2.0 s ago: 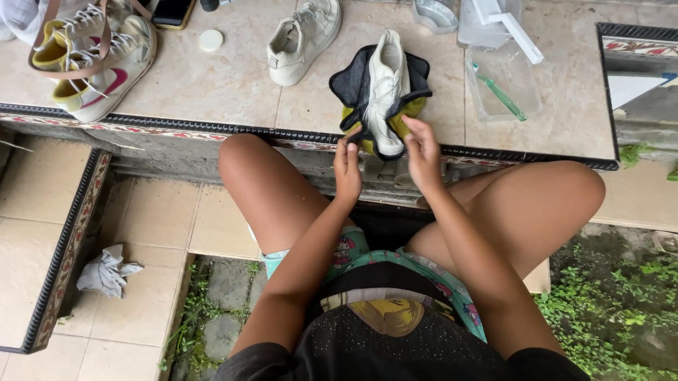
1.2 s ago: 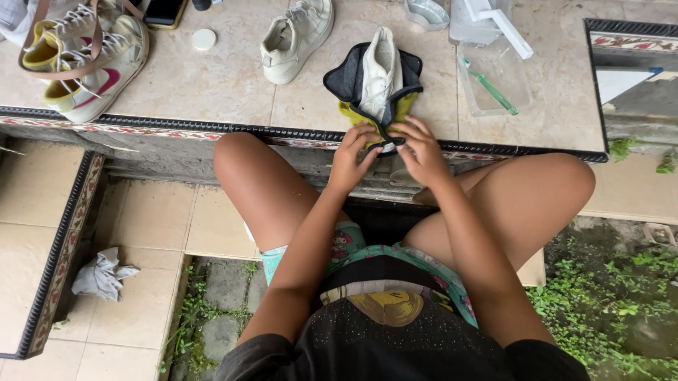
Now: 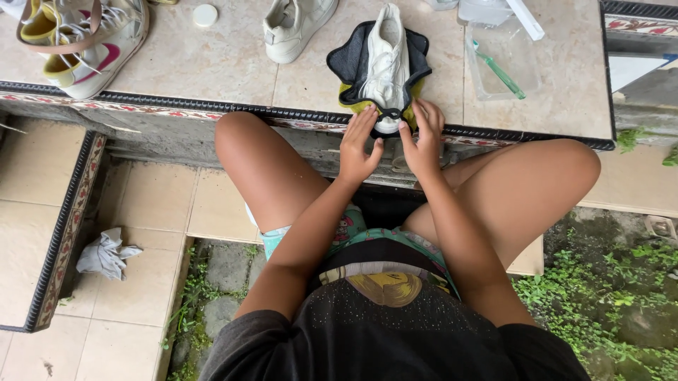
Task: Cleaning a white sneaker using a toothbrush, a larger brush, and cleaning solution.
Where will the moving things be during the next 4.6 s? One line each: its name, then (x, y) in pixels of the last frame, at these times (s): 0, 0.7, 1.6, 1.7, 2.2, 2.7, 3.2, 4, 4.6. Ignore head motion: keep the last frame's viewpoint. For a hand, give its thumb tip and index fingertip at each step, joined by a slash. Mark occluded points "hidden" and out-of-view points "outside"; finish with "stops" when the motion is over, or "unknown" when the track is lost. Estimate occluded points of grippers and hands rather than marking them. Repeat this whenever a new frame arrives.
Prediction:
grey and yellow cloth: (379, 76) (374, 74) (395, 84) (395, 85) (385, 86) (388, 85) stops
left hand: (381, 138)/(380, 112) (372, 129)/(374, 118) (339, 125)/(336, 135) (337, 130)/(331, 139) (310, 118)/(339, 101) (312, 113)/(339, 96) stops
right hand: (403, 120)/(412, 98) (384, 94)/(384, 96) (462, 120)/(460, 123) (461, 125)/(460, 129) (395, 68)/(375, 61) (400, 40)/(399, 44) (411, 62)/(417, 67) (440, 84)/(435, 85) (432, 55)/(434, 62)

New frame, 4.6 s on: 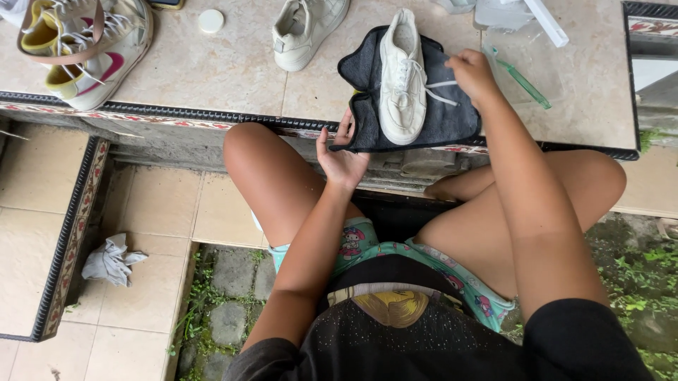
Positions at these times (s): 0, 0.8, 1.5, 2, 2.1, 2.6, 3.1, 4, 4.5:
grey and yellow cloth: (405, 95) (395, 92) (392, 93) (390, 91) (389, 91) (388, 91) (388, 92) (399, 91) (396, 91)
right hand: (446, 63)/(448, 70) (426, 68)/(415, 66) (427, 77)/(426, 59) (411, 71)/(418, 66) (418, 70)/(421, 66) (428, 76)/(423, 76) (439, 73)/(432, 72) (444, 120)/(467, 94) (443, 125)/(438, 112)

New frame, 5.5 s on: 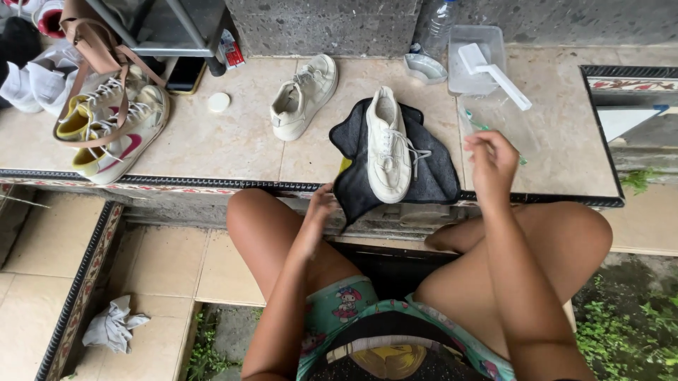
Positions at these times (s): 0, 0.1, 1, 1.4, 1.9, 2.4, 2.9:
grey and yellow cloth: (392, 161) (398, 156) (406, 144) (403, 145) (394, 144) (391, 143) (386, 149)
left hand: (332, 203)/(331, 184) (351, 193)/(335, 167) (407, 141)/(395, 113) (387, 156)/(380, 144) (396, 156)/(384, 126) (365, 159)/(369, 141) (343, 127)/(350, 127)
right hand: (476, 143)/(467, 138) (448, 127)/(443, 120) (409, 96)/(409, 78) (402, 112)/(394, 97) (397, 112)/(389, 103) (401, 103)/(390, 98) (389, 119)/(395, 114)

